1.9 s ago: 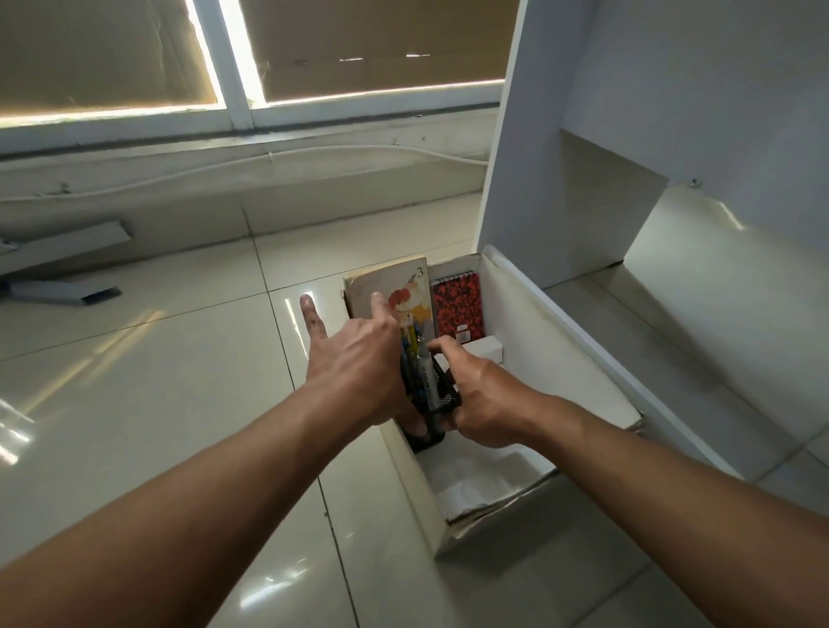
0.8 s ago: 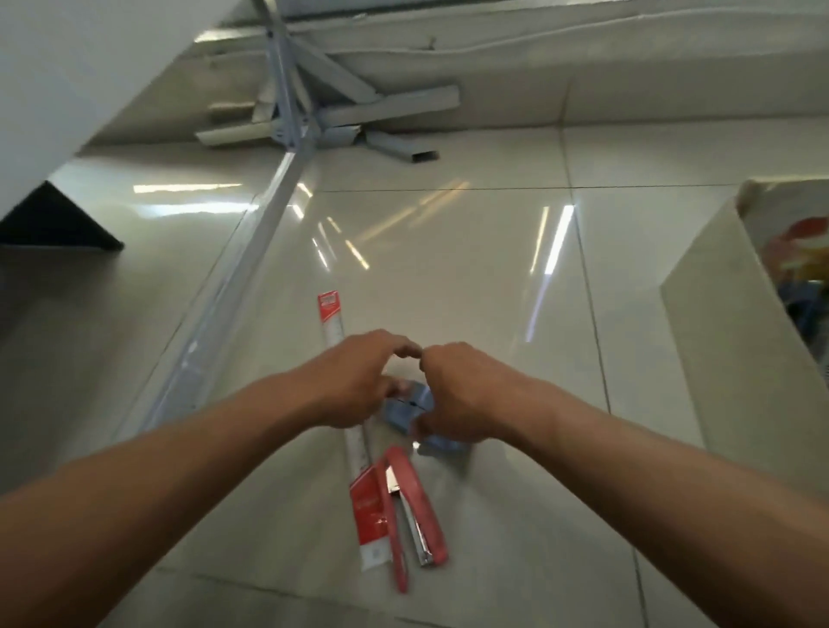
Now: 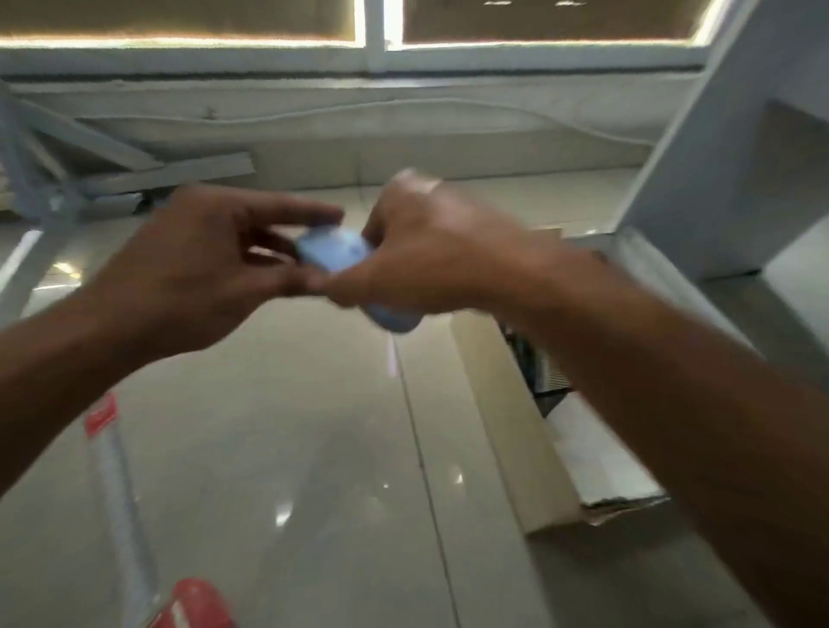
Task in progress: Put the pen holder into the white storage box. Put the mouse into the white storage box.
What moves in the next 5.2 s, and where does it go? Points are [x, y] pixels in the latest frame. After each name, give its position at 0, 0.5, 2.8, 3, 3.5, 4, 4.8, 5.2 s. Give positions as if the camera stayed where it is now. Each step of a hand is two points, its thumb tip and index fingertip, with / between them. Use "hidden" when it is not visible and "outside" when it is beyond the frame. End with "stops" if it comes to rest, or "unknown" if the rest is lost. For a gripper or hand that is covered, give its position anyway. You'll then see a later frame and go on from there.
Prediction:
light blue mouse: [356, 274] [624, 384] hidden hidden [583, 415] stops
red stapler: [197, 609] hidden outside outside [299, 385] [664, 310] [629, 406] [629, 403]
left hand: [342, 295]/[364, 211] [622, 271]/[625, 235] [180, 544]/[175, 548] [187, 598]/[188, 596] [297, 329]/[303, 330] [636, 279]/[662, 264] [596, 321]/[586, 320] unknown
right hand: [310, 281]/[360, 276] [603, 385]/[638, 371] outside outside/[189, 597] [257, 407]/[290, 378] [678, 306]/[682, 307] [623, 357]/[627, 349] [636, 348]/[630, 348]

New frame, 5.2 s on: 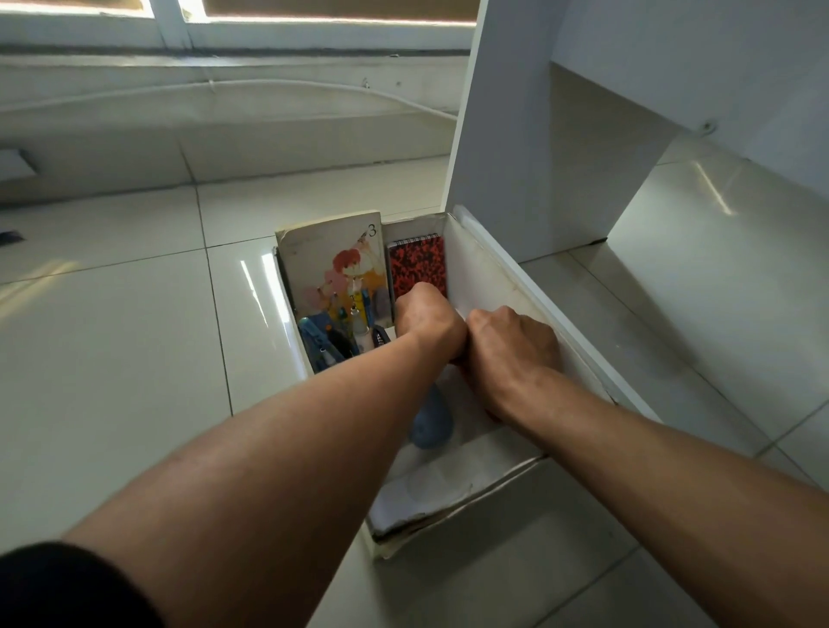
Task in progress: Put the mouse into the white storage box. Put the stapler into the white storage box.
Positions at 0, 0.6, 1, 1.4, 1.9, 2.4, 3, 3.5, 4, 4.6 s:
ruler in red and clear sleeve: outside outside outside outside outside outside [155, 22] [384, 147] [323, 247] [326, 268]
right hand: [469, 332]/[467, 332] [477, 348]/[480, 354] [488, 335]/[491, 330] outside outside outside outside [425, 182]/[414, 180] [383, 249]/[356, 250] [365, 259]/[355, 265]

